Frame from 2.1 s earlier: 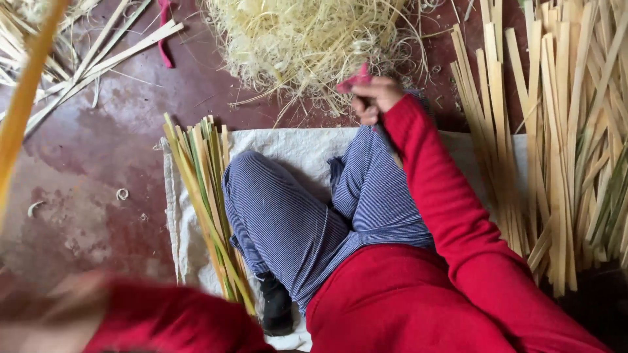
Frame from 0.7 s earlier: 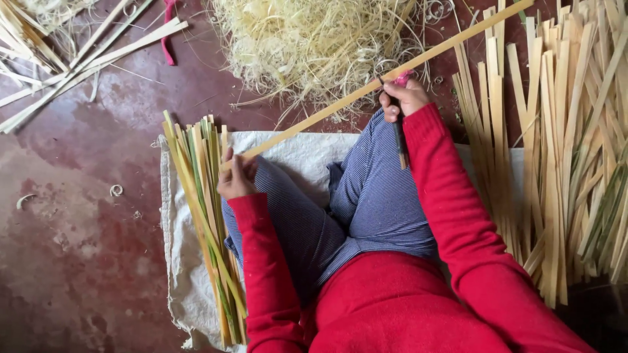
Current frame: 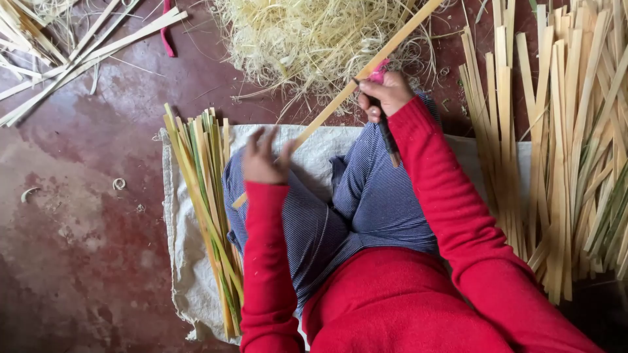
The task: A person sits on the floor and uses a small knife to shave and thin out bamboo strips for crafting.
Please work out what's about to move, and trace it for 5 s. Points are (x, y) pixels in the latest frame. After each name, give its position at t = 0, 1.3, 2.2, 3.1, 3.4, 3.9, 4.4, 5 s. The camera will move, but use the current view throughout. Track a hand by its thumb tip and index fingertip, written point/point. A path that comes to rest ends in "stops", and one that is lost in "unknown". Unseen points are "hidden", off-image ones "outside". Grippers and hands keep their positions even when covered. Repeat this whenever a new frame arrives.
long flat bamboo strip: (341, 98) (313, 136) (317, 142) (332, 108) (336, 104) (331, 110) (333, 105) (339, 122)
small dark-handled knife: (380, 125) (357, 144) (439, 51) (369, 140) (371, 130) (369, 143) (371, 133) (386, 110)
left hand: (289, 142)/(273, 131) (315, 133)/(317, 132) (314, 153)/(311, 147) (334, 118)/(334, 114) (337, 116)/(335, 118) (333, 120)/(331, 112) (335, 116)/(334, 116) (343, 126)/(339, 135)
right hand: (361, 84)/(367, 94) (327, 117)/(328, 126) (429, 15)/(425, 3) (336, 116)/(331, 113) (337, 108)/(340, 110) (334, 120)/(329, 113) (335, 111)/(341, 113) (358, 84)/(355, 84)

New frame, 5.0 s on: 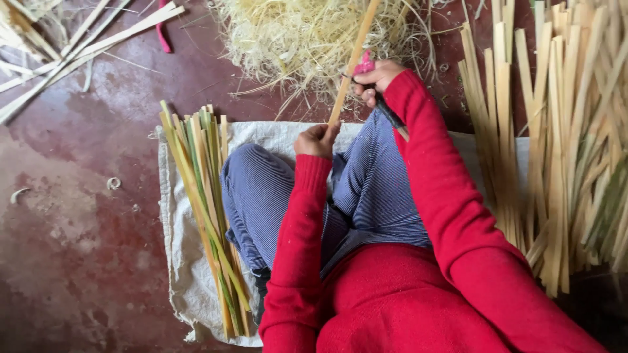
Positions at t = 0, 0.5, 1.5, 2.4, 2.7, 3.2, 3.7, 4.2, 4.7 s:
long flat bamboo strip: (335, 117) (325, 143) (299, 111) (322, 106) (323, 109) (321, 111) (322, 152) (324, 121) (326, 151)
small dark-handled knife: (382, 104) (403, 83) (390, 79) (361, 129) (365, 124) (359, 133) (397, 86) (362, 141) (398, 91)
left hand: (338, 120)/(334, 130) (331, 144)/(327, 152) (301, 120)/(310, 119) (328, 117)/(327, 128) (323, 119)/(328, 129) (319, 120)/(324, 132) (325, 150)/(332, 162) (322, 133)/(328, 143) (328, 156)/(333, 167)
right hand: (353, 78)/(351, 78) (375, 56)/(369, 52) (371, 31)/(374, 30) (325, 109)/(329, 112) (329, 97)/(334, 100) (324, 114)/(320, 113) (368, 64)/(364, 62) (328, 126)/(331, 128) (370, 70)/(367, 67)

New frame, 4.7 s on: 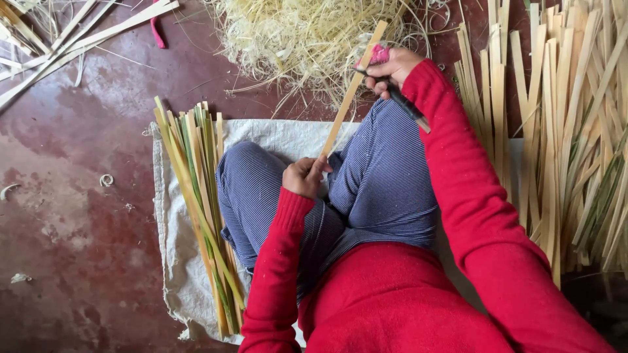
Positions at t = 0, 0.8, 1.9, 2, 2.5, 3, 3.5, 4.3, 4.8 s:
long flat bamboo strip: (324, 154) (307, 208) (323, 115) (322, 116) (324, 108) (318, 121) (330, 120) (329, 112) (333, 114)
small dark-handled knife: (395, 95) (389, 86) (362, 139) (369, 130) (360, 151) (344, 163) (377, 129) (365, 151) (368, 143)
left hand: (325, 159)/(331, 170) (305, 212)/(310, 227) (323, 135)/(319, 130) (323, 135)/(319, 129) (319, 124)/(321, 121) (313, 135)/(315, 137) (326, 133)/(329, 136) (325, 127)/(329, 122) (333, 121)/(336, 125)
right hand: (368, 74)/(365, 71) (378, 61)/(371, 61) (334, 112)/(338, 97) (348, 96)/(351, 89) (328, 117)/(337, 128) (316, 126)/(323, 139) (364, 79)/(363, 90) (341, 118)/(343, 119) (333, 120)/(338, 120)

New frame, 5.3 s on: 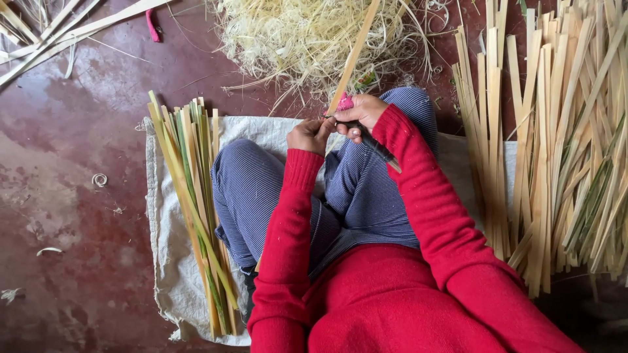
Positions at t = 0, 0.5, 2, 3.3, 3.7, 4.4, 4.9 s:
long flat bamboo strip: (331, 113) (329, 117) (329, 113) (325, 127) (326, 123) (318, 163) (293, 207)
small dark-handled knife: (368, 139) (375, 134) (371, 146) (370, 125) (366, 135) (369, 123) (393, 87)
left hand: (334, 120)/(332, 126) (324, 122)/(326, 123) (329, 125)/(330, 116) (327, 120)/(329, 130) (325, 118)/(329, 125) (316, 161)/(321, 165) (294, 202)/(300, 207)
right hand: (331, 116)/(338, 120) (345, 105)/(347, 106) (342, 119)/(348, 118) (337, 97)/(342, 99) (333, 113)/(338, 114) (337, 104)/(340, 104) (375, 55)/(367, 58)

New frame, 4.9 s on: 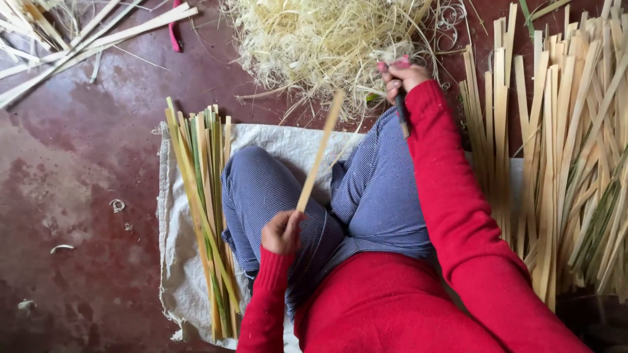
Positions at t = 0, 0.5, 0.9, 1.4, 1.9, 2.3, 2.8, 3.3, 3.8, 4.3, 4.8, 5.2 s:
long flat bamboo strip: (298, 214) (348, 119) (348, 132) (328, 177) (320, 224) (318, 161) (347, 137) (322, 195) (307, 199) (359, 119) (331, 169) (317, 205)
small dark-handled knife: (399, 100) (386, 138) (388, 133) (383, 140) (390, 131) (392, 136) (395, 132) (391, 135) (397, 123) (394, 135) stops
left hand: (299, 208)/(305, 213) (352, 118)/(349, 119) (349, 134)/(346, 137) (326, 178)/(328, 183) (317, 228)/(321, 230) (319, 164)/(319, 169) (349, 140)/(347, 143) (320, 201)/(321, 203) (310, 198)/(312, 202) (361, 120)/(357, 121) (332, 169)/(331, 172) (315, 210)/(315, 214)
right hand: (383, 69)/(375, 71) (360, 111)/(364, 114) (359, 112)/(363, 110) (355, 115)/(358, 117) (364, 103)/(360, 89) (364, 106)/(367, 109) (363, 107)/(369, 110) (367, 103)/(372, 105) (376, 85)/(377, 87) (367, 112)/(366, 111) (363, 109)/(364, 107) (363, 108)/(366, 106)

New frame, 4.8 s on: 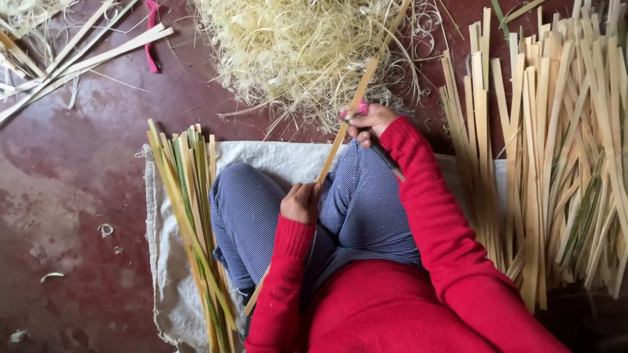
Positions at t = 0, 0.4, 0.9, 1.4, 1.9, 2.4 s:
long flat bamboo strip: (319, 184) (306, 223) (279, 243) (337, 128) (334, 143) (316, 205)
small dark-handled knife: (378, 147) (376, 150) (386, 126) (379, 146) stops
left hand: (320, 184)/(320, 187) (304, 227)/(305, 231) (279, 243)/(286, 240) (339, 128)/(334, 129) (338, 145)/(337, 147) (316, 208)/(318, 211)
right hand: (348, 124)/(348, 122) (347, 123)/(350, 121) (366, 95)/(359, 96) (352, 120)/(354, 123) (346, 125)/(349, 126) (348, 116)/(350, 116)

